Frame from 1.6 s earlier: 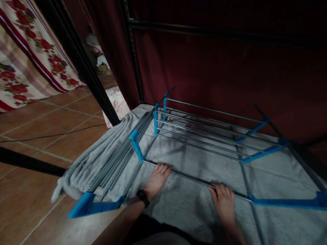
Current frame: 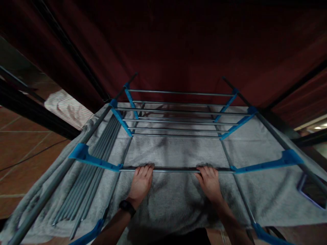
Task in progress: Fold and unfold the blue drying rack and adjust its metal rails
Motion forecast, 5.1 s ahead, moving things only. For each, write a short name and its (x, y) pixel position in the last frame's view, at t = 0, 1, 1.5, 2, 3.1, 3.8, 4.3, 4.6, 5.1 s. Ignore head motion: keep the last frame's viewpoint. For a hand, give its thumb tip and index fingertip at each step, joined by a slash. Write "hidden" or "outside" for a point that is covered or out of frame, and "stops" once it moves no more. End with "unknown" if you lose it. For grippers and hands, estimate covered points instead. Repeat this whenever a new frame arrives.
right hand: (197, 174)/(196, 170) (205, 202)/(199, 193) (203, 200)/(200, 189) (205, 201)/(200, 190) (204, 199)/(201, 188) (205, 201)/(201, 189) (205, 200)/(202, 189) (206, 202)/(202, 190) (206, 204)/(201, 192)

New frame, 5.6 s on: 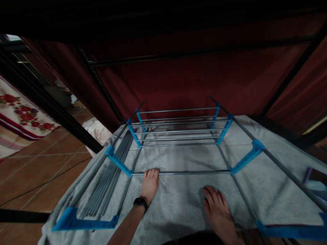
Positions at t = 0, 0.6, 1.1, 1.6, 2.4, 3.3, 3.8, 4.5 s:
right hand: (207, 201)/(202, 190) (207, 201)/(203, 189) (207, 201)/(203, 190) (208, 202)/(202, 190) (208, 198)/(203, 188) (200, 174)/(200, 174) (200, 174)/(201, 174) (197, 178)/(195, 172)

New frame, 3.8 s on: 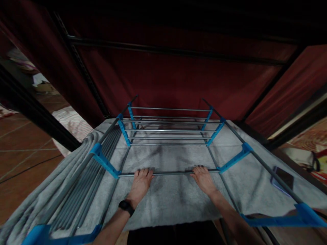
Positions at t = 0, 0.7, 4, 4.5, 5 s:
gray metal rod: hidden hidden hidden (179, 202) (171, 197)
right hand: (191, 174)/(192, 174) (189, 178)/(186, 172) (191, 178)/(186, 172) (196, 179)/(193, 174) (205, 176)/(202, 176)

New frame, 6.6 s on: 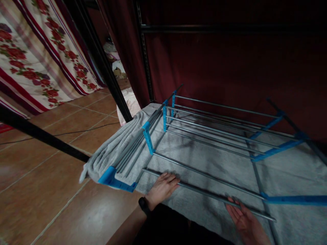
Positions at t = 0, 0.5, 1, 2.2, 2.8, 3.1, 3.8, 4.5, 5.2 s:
gray metal rod: (202, 193) (203, 196) (200, 194) (190, 183) (190, 181) (190, 179) (202, 176) (208, 168) (206, 156)
left hand: (178, 186)/(180, 183) (181, 193)/(183, 189) (182, 191)/(184, 187) (179, 187)/(183, 182) (182, 185)/(184, 180) (182, 183)/(184, 179) (189, 178)/(189, 173) (199, 170)/(200, 165) (204, 160)/(206, 154)
right hand: (239, 207)/(236, 201) (242, 213)/(238, 209) (242, 210)/(237, 207) (254, 199)/(252, 201) (250, 196)/(249, 198) (250, 194)/(249, 195) (276, 186)/(272, 187) (303, 183)/(297, 182) (311, 182)/(300, 180)

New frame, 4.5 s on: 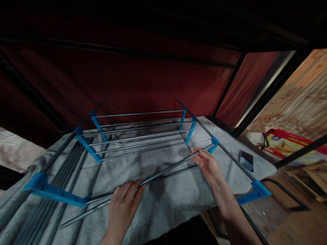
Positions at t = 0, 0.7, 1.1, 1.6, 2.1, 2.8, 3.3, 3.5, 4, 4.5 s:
blue and gray drying rack: (146, 158) (146, 158) (146, 158) (146, 157) (146, 158) (145, 163) (141, 167) stops
gray metal rod: (148, 180) (139, 171) (140, 167) (140, 167) (140, 165) (147, 167) (150, 169) (150, 169) (156, 166) (156, 165)
left hand: (142, 188)/(142, 182) (138, 178)/(139, 169) (137, 174)/(139, 166) (139, 171)/(140, 164) (139, 169)/(139, 164) (140, 172)/(140, 166) (141, 177)/(142, 169) (124, 187)/(127, 173) outside (30, 207)/(53, 178)
right hand: (199, 150)/(198, 151) (200, 148)/(198, 149) (211, 155)/(207, 152) (221, 147)/(218, 141) (222, 149)/(218, 141) (210, 151)/(212, 138) (165, 169)/(157, 162) (168, 166)/(157, 163) (170, 166)/(158, 163) (171, 165)/(159, 163)

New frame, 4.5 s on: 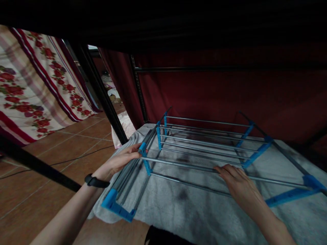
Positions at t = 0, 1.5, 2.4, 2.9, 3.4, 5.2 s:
gray metal rod: (209, 169) (209, 163) (210, 166) (210, 166) (210, 166) (200, 163)
left hand: (144, 156)/(150, 146) (147, 147)/(147, 138) stops
right hand: (228, 178)/(214, 169) (208, 172)/(202, 160) (175, 161)/(166, 153) (175, 161)/(166, 154) (174, 161)/(166, 155) (192, 164)/(197, 163)

